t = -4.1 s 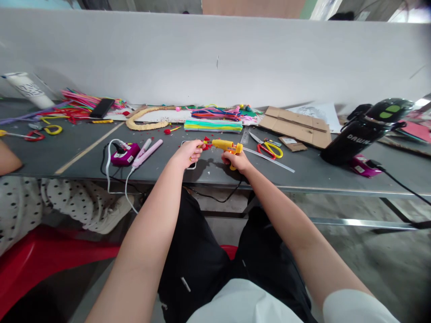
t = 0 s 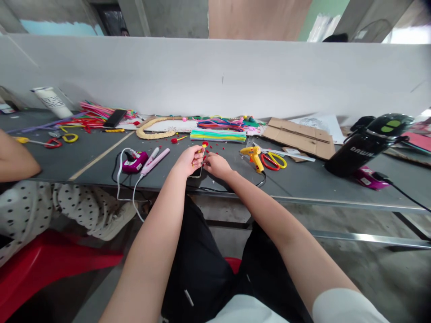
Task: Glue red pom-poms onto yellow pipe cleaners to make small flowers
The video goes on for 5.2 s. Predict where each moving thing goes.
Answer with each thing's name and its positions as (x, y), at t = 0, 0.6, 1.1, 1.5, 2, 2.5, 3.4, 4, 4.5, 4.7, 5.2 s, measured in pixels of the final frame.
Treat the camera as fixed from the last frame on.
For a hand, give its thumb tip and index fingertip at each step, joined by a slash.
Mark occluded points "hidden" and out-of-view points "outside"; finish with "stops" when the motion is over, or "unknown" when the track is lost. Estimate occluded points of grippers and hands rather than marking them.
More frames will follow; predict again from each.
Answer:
yellow pipe cleaner with red flower head: (204, 145) (204, 145) (201, 148) (213, 153) (215, 152) (214, 151) (215, 150) (217, 149) (216, 149) (217, 150) (218, 154)
small red pipe cleaner piece: hidden hidden (212, 155) (217, 156) (218, 155) (218, 154) (221, 154) (222, 154) (223, 153) stops
left hand: (204, 147)/(203, 151) (204, 147)/(203, 150) (209, 150)/(204, 153) (219, 155)/(212, 158) (222, 153)/(217, 158) (221, 153)/(216, 157) (222, 152)/(215, 158) (221, 152)/(216, 159) (221, 150)/(218, 157) (219, 150)/(218, 156) (218, 155)/(217, 160)
right hand: (205, 165)/(205, 167) (204, 166)/(202, 166) (215, 156)/(216, 161) (218, 156)/(218, 158) (218, 155)/(220, 157) (218, 155)/(222, 158) (220, 154)/(221, 157) (221, 154)/(221, 157) (224, 152)/(224, 155) (227, 149)/(228, 153) (227, 150)/(227, 152)

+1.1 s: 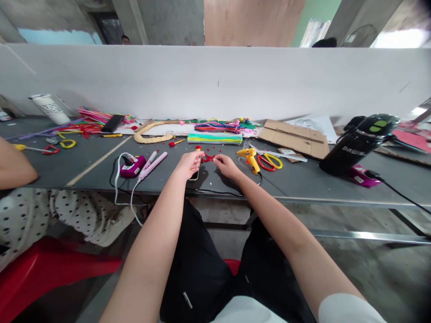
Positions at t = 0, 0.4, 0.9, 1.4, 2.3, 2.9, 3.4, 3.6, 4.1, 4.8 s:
yellow pipe cleaner with red flower head: (198, 151) (210, 155) (212, 155) (210, 153) (212, 153) (213, 152) (213, 152) (214, 152) (215, 157) (214, 156)
small red pipe cleaner piece: (209, 158) (213, 158) (215, 158) (215, 157) (217, 157) (218, 156) stops
left hand: (205, 152)/(201, 156) (216, 158)/(209, 161) (218, 155)/(214, 161) (218, 156)/(213, 160) (219, 155)/(212, 161) (218, 154)/(213, 161) (218, 153)/(215, 160) (216, 153)/(215, 158) (215, 158)/(214, 162) (215, 157)/(215, 162)
right hand: (212, 159)/(214, 163) (215, 158)/(216, 161) (215, 158)/(217, 159) (215, 158)/(219, 160) (217, 156)/(218, 159) (217, 157)/(218, 160) (220, 155)/(221, 158) stops

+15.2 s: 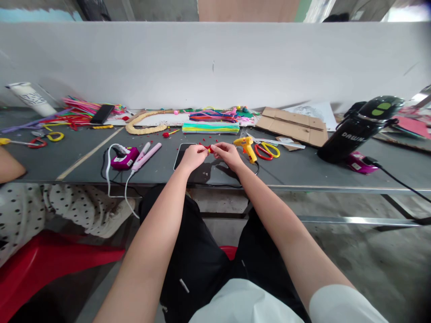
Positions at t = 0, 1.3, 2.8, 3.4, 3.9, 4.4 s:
yellow hot glue gun: (246, 144) (246, 144) (234, 145) (231, 148) stops
left hand: (209, 151)/(208, 157) (207, 146)/(207, 152) stops
right hand: (211, 146)/(211, 149) (218, 146)/(217, 146) (227, 152)/(229, 156) (225, 155)/(227, 159) stops

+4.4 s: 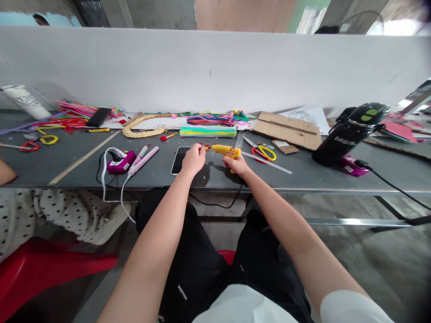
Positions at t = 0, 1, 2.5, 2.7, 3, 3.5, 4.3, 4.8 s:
yellow hot glue gun: (228, 152) (237, 148) stops
yellow pipe cleaner with red flower head: (205, 147) (187, 139) (189, 146) (193, 147) (200, 148) (205, 151) (209, 150) (204, 148)
small red pipe cleaner piece: hidden (201, 151) (199, 149) (199, 150) (203, 154) (207, 155) (212, 160) (211, 152)
left hand: (204, 148)/(203, 153) (185, 140)/(187, 144) (188, 146)/(189, 150) unknown
right hand: (222, 159)/(226, 163) (232, 157)/(238, 153) (202, 151)/(199, 151) (202, 155)/(201, 154) (204, 159)/(207, 155) (205, 157)/(210, 154) (209, 154)/(210, 158) (212, 150)/(213, 154)

